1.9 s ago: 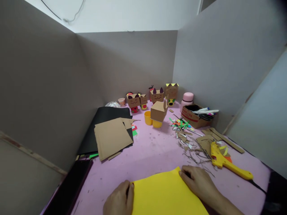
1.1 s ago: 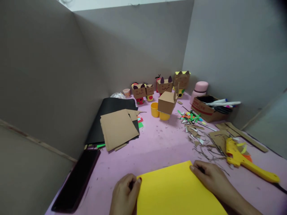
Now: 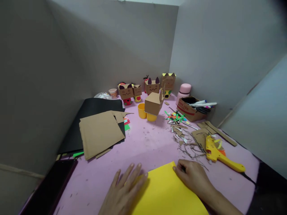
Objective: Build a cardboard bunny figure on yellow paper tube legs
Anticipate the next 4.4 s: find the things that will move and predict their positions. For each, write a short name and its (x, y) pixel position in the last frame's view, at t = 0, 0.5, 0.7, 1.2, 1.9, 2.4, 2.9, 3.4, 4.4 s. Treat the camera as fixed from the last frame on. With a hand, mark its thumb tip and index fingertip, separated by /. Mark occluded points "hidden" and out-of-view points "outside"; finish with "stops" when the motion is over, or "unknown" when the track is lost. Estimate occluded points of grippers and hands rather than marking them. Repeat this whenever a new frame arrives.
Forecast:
left hand: (130, 188)/(147, 177) (146, 200)/(155, 186) (146, 201)/(153, 186) (145, 201)/(153, 185) (147, 206)/(155, 186) (150, 206)/(155, 185) (151, 208)/(155, 187) (165, 166)/(169, 169) (164, 164)/(168, 172)
right hand: (176, 166)/(181, 176) (178, 167)/(174, 160) (178, 167)/(171, 161) (177, 168)/(172, 161) (177, 169)/(173, 163) (179, 169)/(177, 169) (178, 169)/(178, 171) (175, 169)/(176, 171) (174, 165)/(174, 172)

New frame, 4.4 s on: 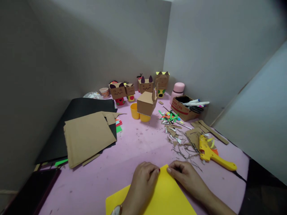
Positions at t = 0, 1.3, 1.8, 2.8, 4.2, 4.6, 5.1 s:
yellow paper sheet: (152, 200) (158, 202) (157, 201) (153, 203) (148, 214) (150, 211) (154, 209)
left hand: (158, 169)/(162, 177) (134, 189)/(139, 185) (129, 187)/(135, 182) (146, 205)/(150, 194) outside/(150, 185) outside/(147, 186) outside/(147, 186)
right hand: (167, 169)/(168, 176) (168, 168)/(169, 176) (168, 167)/(169, 175) (170, 166)/(168, 168) outside/(149, 183) outside/(172, 186) (163, 174)/(157, 166)

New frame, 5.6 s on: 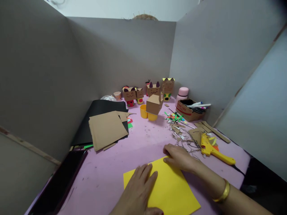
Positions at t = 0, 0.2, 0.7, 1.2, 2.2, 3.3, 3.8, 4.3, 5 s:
yellow paper sheet: (158, 189) (158, 188) (159, 181) (160, 181) (160, 180) stops
left hand: outside/(156, 174) outside/(156, 174) (140, 158)/(142, 164) (141, 160)/(142, 163) outside/(163, 194) unknown
right hand: (163, 159)/(165, 155) (163, 160)/(166, 157) (166, 153)/(168, 155) (161, 173)/(157, 156) (163, 169)/(157, 155) outside/(191, 181) (157, 169)/(154, 154) (175, 168)/(176, 153) outside/(167, 180)

